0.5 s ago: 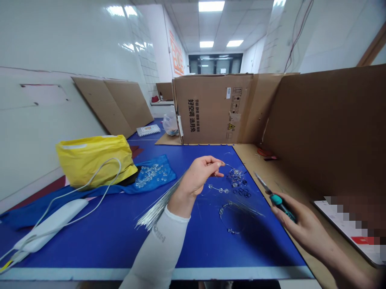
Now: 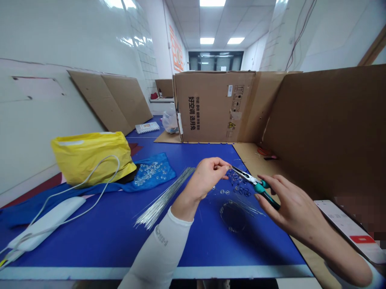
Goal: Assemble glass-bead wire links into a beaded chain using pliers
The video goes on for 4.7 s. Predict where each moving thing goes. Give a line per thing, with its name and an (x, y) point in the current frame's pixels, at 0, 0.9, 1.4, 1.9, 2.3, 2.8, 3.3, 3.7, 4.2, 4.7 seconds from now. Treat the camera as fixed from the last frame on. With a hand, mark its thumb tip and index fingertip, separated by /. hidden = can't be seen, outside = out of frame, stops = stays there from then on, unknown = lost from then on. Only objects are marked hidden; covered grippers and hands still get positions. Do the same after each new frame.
green-handled needle-nose pliers: (258, 185) (262, 187) (263, 189) (263, 189) (270, 194) (296, 212) (309, 215) stops
thin wire loop with clear glass beads: (223, 184) (224, 189) (224, 189) (225, 189) (226, 188) (227, 184) (231, 185) stops
left hand: (229, 168)/(233, 169) (234, 172)/(234, 175) (236, 174)/(236, 177) (236, 174)/(235, 177) (233, 171)/(233, 173) (232, 165)/(227, 166) (236, 167)/(230, 168) (238, 167)/(232, 168) (242, 170)/(236, 170) (243, 172)/(241, 168)
right hand: (258, 194)/(257, 178) (263, 194)/(261, 180) (264, 197)/(261, 184) (262, 197)/(260, 184) (268, 204)/(263, 186) (293, 215)/(298, 216) (256, 179)/(249, 179) (243, 172)/(241, 173) (241, 166)/(239, 170) (241, 166)/(241, 174)

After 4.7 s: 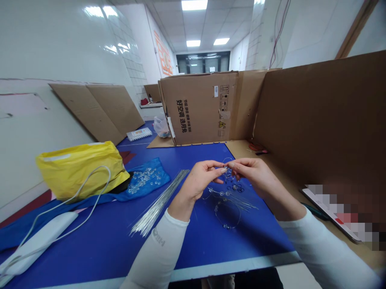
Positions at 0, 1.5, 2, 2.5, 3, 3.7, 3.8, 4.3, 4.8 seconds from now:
green-handled needle-nose pliers: (306, 207) (306, 207) (306, 207) (306, 207) (306, 207) (306, 207) (306, 207) (293, 205) (289, 205)
left hand: (230, 169)/(228, 166) (228, 166)/(224, 165) (225, 167)/(222, 164) (225, 164)/(223, 162) (226, 166)/(223, 164) (227, 166)/(221, 164) (226, 166)/(221, 163) (224, 164)/(221, 162) (228, 168)/(225, 165)
right hand: (226, 164)/(228, 172) (225, 163)/(226, 165) (226, 163)/(225, 165) (229, 168)/(223, 168) (230, 172)/(223, 172) (228, 177)/(221, 173) (227, 177)/(219, 173) (267, 185)/(263, 177) (289, 216)/(288, 202)

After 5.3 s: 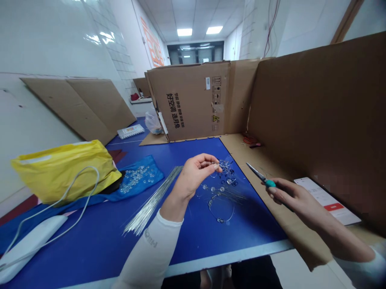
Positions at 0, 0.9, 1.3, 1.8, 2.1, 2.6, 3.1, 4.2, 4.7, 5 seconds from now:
green-handled needle-nose pliers: (269, 183) (250, 183) stops
left hand: (221, 165)/(218, 163) (223, 169)/(220, 166) (223, 169)/(220, 167) (222, 167)/(221, 166) (221, 166)/(221, 168) (222, 167)/(220, 169) (221, 167)/(220, 168) (222, 169)/(221, 170) stops
right hand: (268, 187)/(262, 186) (250, 189)/(247, 185) stops

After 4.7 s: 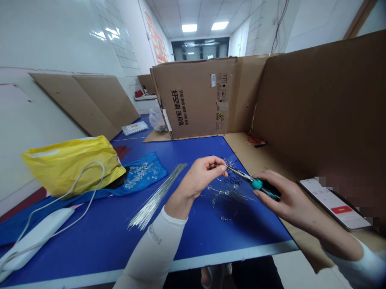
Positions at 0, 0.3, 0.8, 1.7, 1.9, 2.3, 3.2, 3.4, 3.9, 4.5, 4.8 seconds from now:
green-handled needle-nose pliers: (256, 183) (256, 183) (256, 183) (256, 183) (256, 182) (259, 180) (261, 181) (260, 181) (267, 187) (263, 192) (260, 190)
thin wire loop with clear glass beads: (223, 184) (223, 184) (222, 184) (223, 185) (224, 185) (226, 187) (229, 187) (229, 187) (229, 178) (232, 180) (231, 182)
right hand: (255, 190)/(251, 182) (256, 190)/(252, 182) (255, 190)/(251, 182) (255, 190)/(251, 182) (254, 190)/(251, 181) (260, 185)/(255, 175) (258, 188)/(257, 174) (259, 188)/(258, 174) (263, 193)/(256, 186) (259, 197)/(250, 190) (258, 195)/(248, 190)

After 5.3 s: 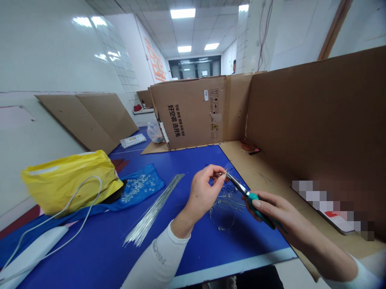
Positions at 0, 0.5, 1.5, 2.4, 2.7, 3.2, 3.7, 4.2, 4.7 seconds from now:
right hand: (251, 201)/(249, 209) (250, 200)/(249, 209) (248, 201)/(242, 194) (250, 203)/(243, 195) (248, 202)/(241, 197) (248, 202)/(240, 200) (249, 204)/(244, 197) stops

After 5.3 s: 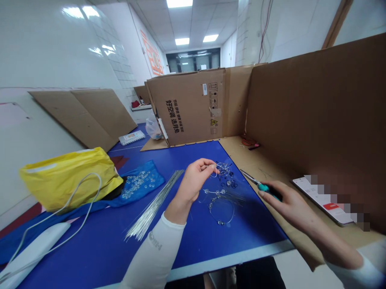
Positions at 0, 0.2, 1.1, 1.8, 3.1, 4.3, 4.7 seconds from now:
green-handled needle-nose pliers: (263, 187) (275, 186) (278, 189) stops
thin wire loop with clear glass beads: (215, 182) (216, 180) (217, 182) (215, 178) (215, 173) (220, 172) (217, 175)
left hand: (217, 165)/(217, 165) (218, 163)/(217, 168) (218, 160)/(218, 172) (209, 168)/(212, 159) (212, 163)/(213, 161) (214, 165)/(215, 170) (214, 165)/(215, 170)
right hand: (261, 192)/(258, 187) (271, 189)/(275, 188) (227, 175)/(223, 173) (223, 169)/(221, 171) (228, 168)/(225, 168) (231, 168)/(228, 168) (228, 170)/(225, 171)

